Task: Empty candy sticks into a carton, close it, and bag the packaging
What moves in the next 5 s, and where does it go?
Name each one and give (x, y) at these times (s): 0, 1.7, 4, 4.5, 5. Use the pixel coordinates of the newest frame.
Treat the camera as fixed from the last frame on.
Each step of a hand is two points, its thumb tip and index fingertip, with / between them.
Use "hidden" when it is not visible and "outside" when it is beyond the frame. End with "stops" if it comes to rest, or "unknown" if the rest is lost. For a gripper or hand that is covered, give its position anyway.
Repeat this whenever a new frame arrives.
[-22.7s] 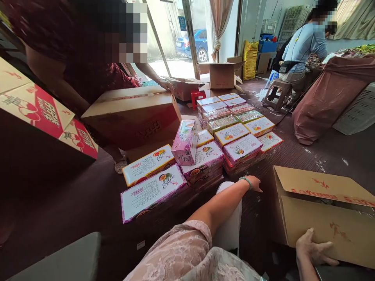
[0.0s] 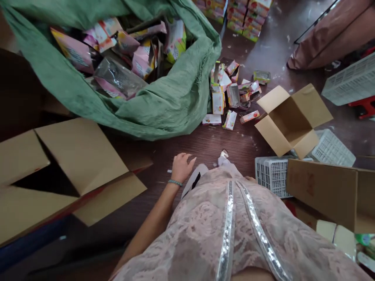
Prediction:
large green woven sack: (120, 70) (157, 11) (168, 9) (166, 2) (155, 1)
left hand: (195, 159)/(193, 157) (203, 66)/(184, 53) (205, 55)/(193, 49) (206, 53)/(193, 49) (201, 55)/(190, 51)
right hand: (241, 176)/(244, 180) (270, 93)/(269, 98) (277, 67)/(277, 72) unknown

